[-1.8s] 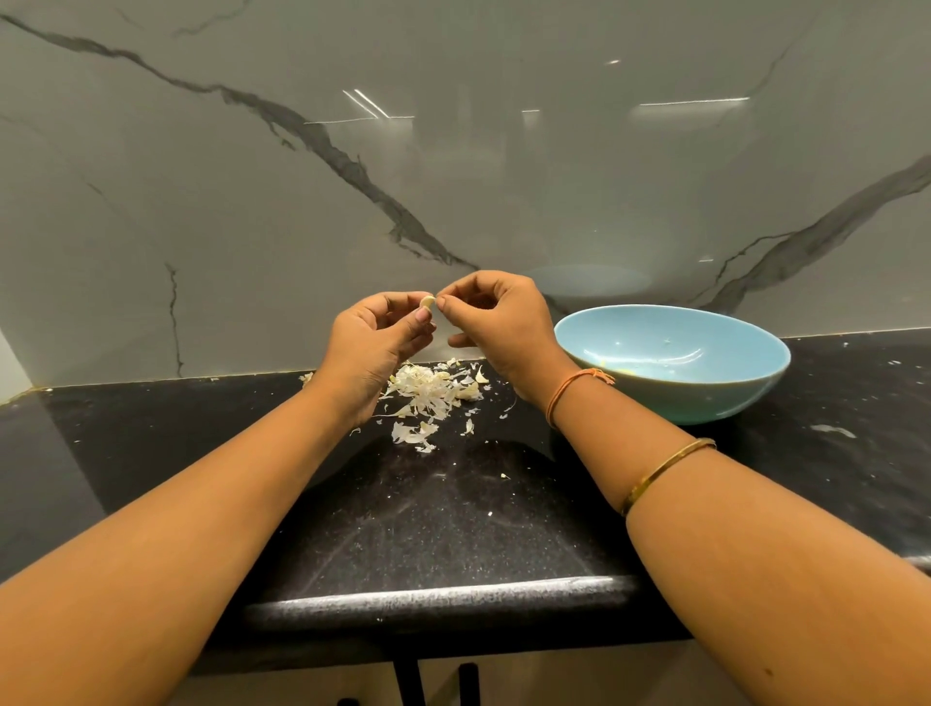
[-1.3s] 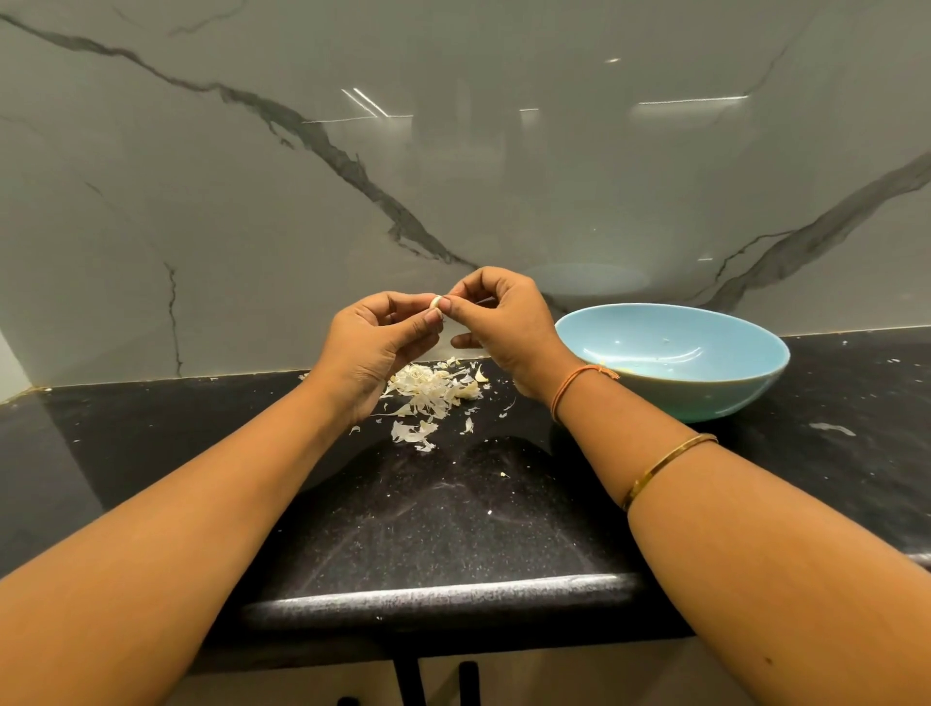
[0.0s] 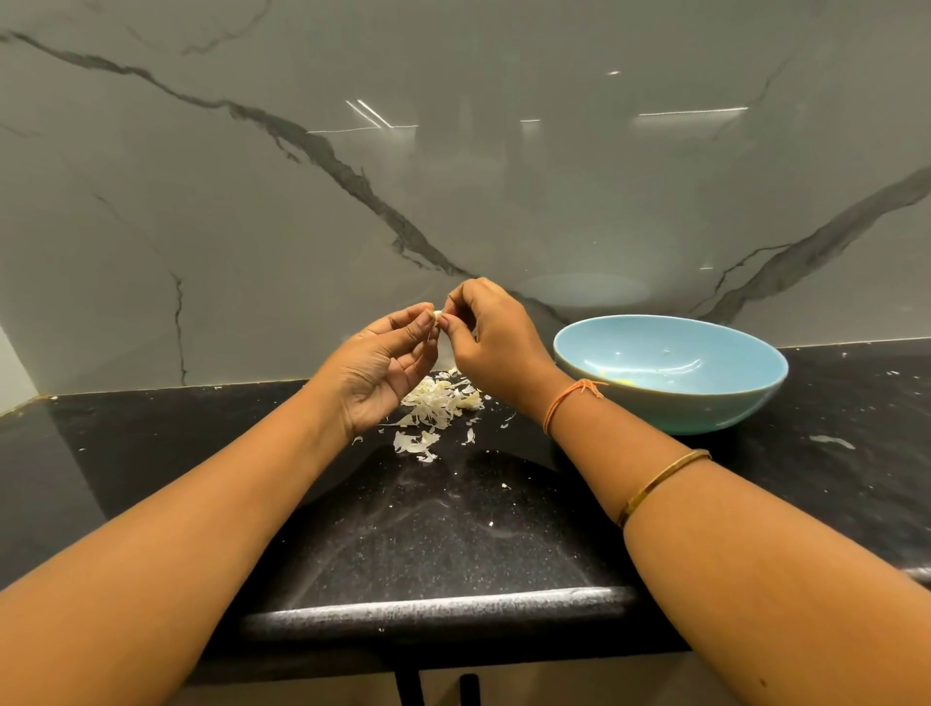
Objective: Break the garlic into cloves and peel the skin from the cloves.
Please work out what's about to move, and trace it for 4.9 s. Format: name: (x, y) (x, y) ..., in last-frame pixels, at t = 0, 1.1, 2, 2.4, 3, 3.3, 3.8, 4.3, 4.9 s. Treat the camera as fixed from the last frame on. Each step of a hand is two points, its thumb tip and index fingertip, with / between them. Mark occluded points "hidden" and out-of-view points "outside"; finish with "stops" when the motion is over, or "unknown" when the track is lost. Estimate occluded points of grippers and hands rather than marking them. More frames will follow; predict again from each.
small garlic clove: (436, 316) (417, 317) (436, 321) (435, 319) (428, 308) (429, 311) (434, 308) (429, 308) (435, 318)
right hand: (442, 314)/(447, 320) (450, 340)/(437, 329) (445, 320)/(440, 325) (439, 319)/(438, 327) (448, 349)/(450, 357) (450, 326)/(449, 323) (441, 304)/(439, 312) (442, 333)/(446, 324) (440, 301)/(445, 329)

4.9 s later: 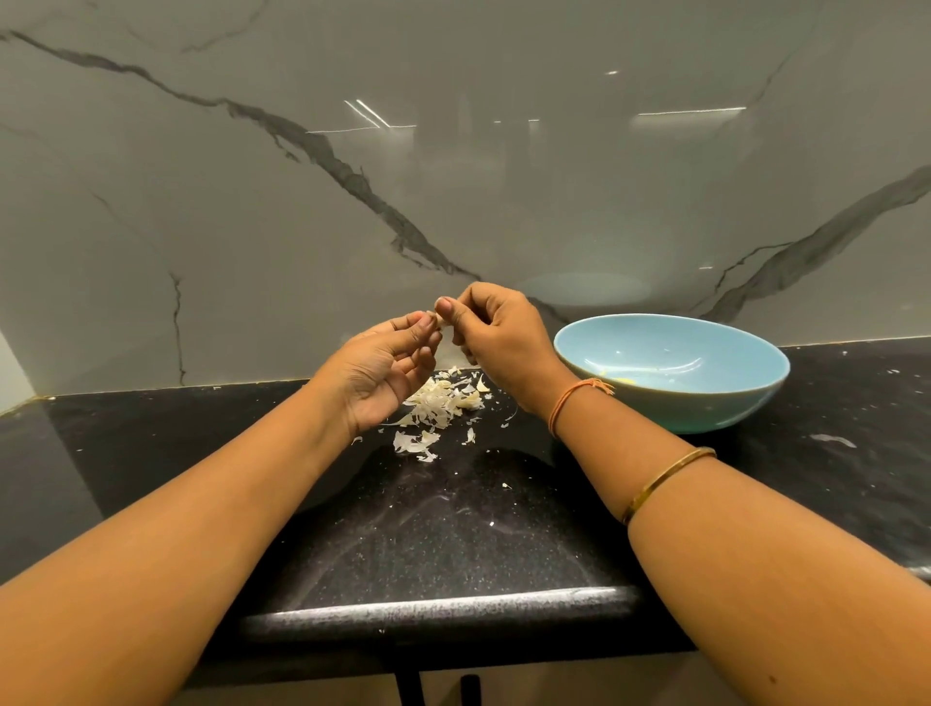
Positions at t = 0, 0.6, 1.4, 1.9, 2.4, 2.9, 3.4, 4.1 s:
small garlic clove: (435, 317) (442, 315) (436, 310) (436, 314) (438, 317) (411, 312) (427, 320) (445, 328)
left hand: (435, 320)/(438, 313) (439, 324)/(440, 316) (430, 317)/(431, 311) (430, 317)/(440, 313) (433, 321)/(441, 319) (412, 316)/(417, 308) (421, 326)/(421, 314) (437, 330)/(428, 315)
right hand: (440, 300)/(445, 329) (459, 281)/(476, 338) (440, 320)/(444, 345) (441, 310)/(437, 302) (445, 308)/(449, 316) (448, 325)/(456, 353) (442, 338)/(444, 328) (453, 317)/(442, 323)

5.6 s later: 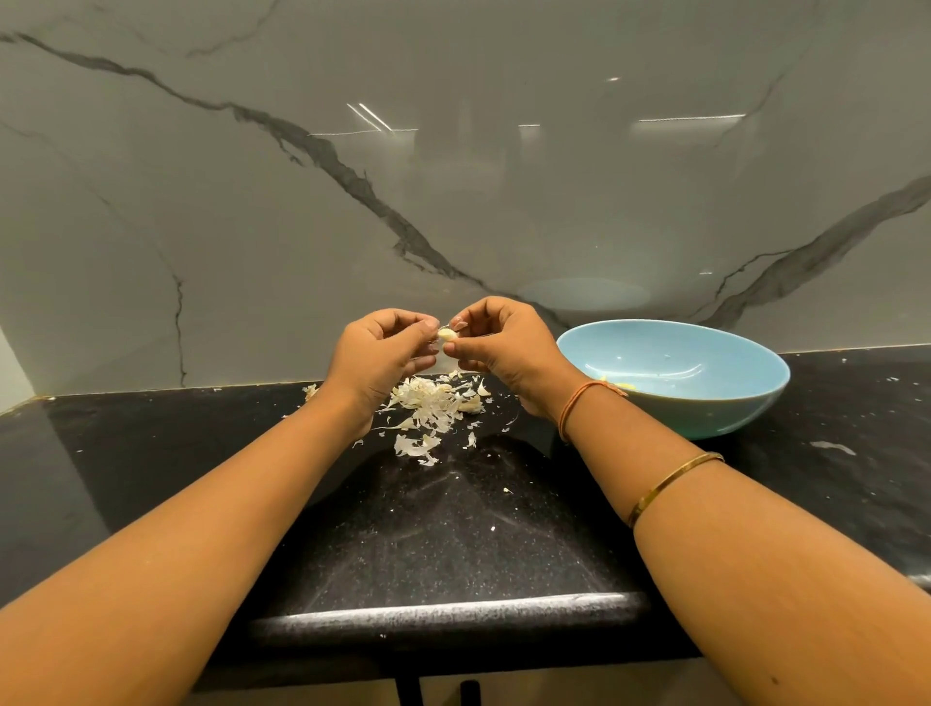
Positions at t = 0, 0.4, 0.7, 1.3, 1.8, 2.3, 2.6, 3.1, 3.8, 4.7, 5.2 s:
small garlic clove: (447, 335) (442, 334) (434, 333) (430, 339) (438, 329) (442, 333) (438, 337) hidden hidden hidden (408, 322)
left hand: (431, 326)/(438, 326) (432, 331)/(436, 330) (420, 321)/(429, 330) (419, 312)/(425, 353) (407, 310)/(424, 345) (418, 356)/(434, 336) (436, 330)/(438, 337) (432, 319)/(435, 335) (425, 314)/(429, 327) (426, 310)/(431, 324) (408, 306)/(409, 324)
right hand: (445, 349)/(450, 328) (442, 344)/(441, 336) (443, 339)/(441, 340) (435, 342)/(436, 340) (444, 331)/(437, 331) (451, 335)/(448, 330) (444, 334)/(446, 336) (431, 312)/(434, 356) (425, 323)/(427, 357) (428, 314)/(429, 347) (427, 329)/(440, 339)

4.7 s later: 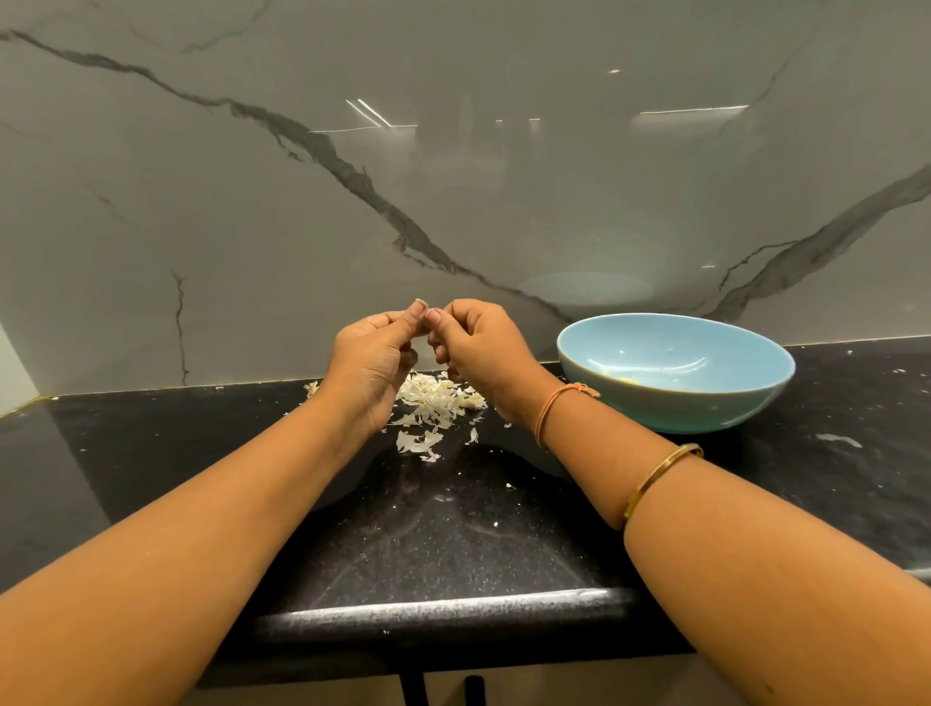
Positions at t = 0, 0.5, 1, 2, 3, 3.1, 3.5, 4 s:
small garlic clove: hidden (409, 318) (421, 323) (428, 325) (436, 328) (436, 327) (439, 330) (432, 327)
left hand: (426, 306)/(432, 320) (408, 302)/(410, 320) (420, 320)/(423, 323) (427, 330)/(427, 322) (431, 334)/(438, 333) (434, 332)/(438, 332) (436, 324)/(435, 329) (428, 333)/(427, 322)
right hand: (429, 309)/(431, 343) (428, 325)/(441, 335) (443, 340)/(441, 347) (438, 335)/(433, 307) (456, 330)/(436, 328) (442, 332)/(435, 327) (438, 336)/(433, 325) (453, 346)/(435, 340)

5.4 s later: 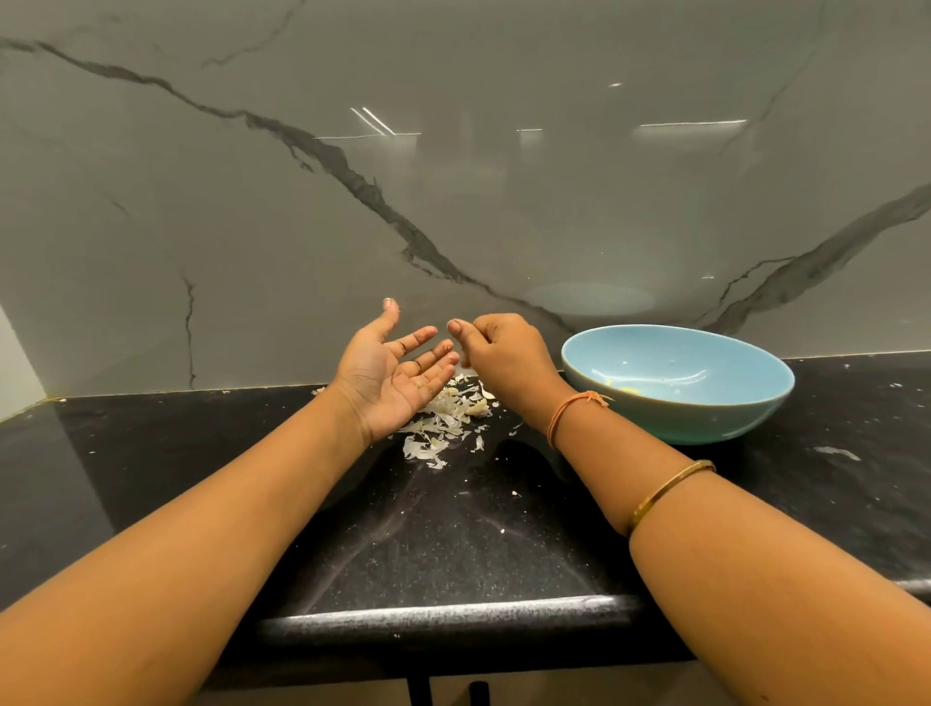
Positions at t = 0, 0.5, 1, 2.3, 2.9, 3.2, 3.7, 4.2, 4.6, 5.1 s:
garlic clove with thin stem: hidden hidden hidden hidden (458, 368) (466, 354) (459, 347) (446, 347) (448, 346) (441, 341)
left hand: (399, 297)/(442, 328) (379, 286)/(439, 311) (386, 284)/(424, 309) (454, 362)/(460, 359) (442, 366)/(449, 345) (436, 363)/(434, 356) (439, 360)/(452, 339) (438, 344)/(435, 338) (442, 337)/(439, 340) (437, 336)/(438, 334)
right hand: (451, 316)/(465, 364) (422, 355)/(424, 357) (468, 314)/(469, 321) (469, 334)/(461, 329) (462, 358)/(460, 349) (465, 348)/(460, 339) (467, 360)/(461, 350) (471, 348)/(466, 355) (449, 351)/(448, 344) (444, 338)/(440, 341)

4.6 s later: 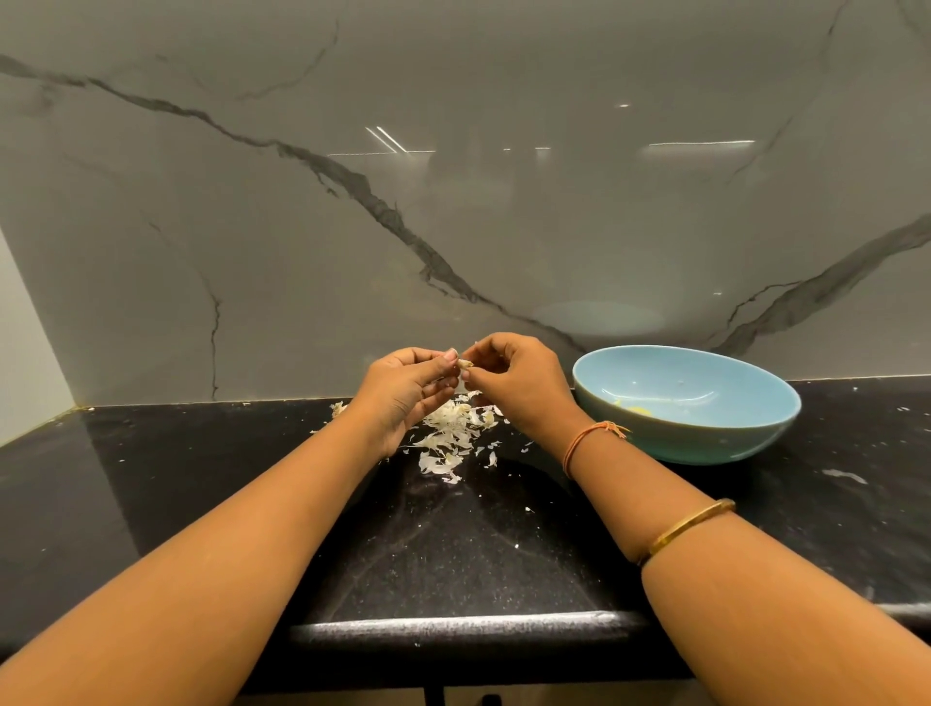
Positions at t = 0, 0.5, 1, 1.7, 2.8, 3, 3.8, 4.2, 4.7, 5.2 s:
garlic clove with thin stem: (463, 364) (456, 359) (456, 359) (458, 359) (455, 369) (451, 355) (466, 346) (469, 350) (466, 342) (456, 343)
right hand: (463, 369)/(463, 362) (460, 356)/(455, 359) (462, 355)/(461, 365) (457, 360)/(467, 372) (495, 327)/(493, 342) (472, 354)/(478, 365) (468, 342)/(476, 341) (473, 343)/(477, 344) (465, 349)/(468, 352) (474, 339)/(469, 343)

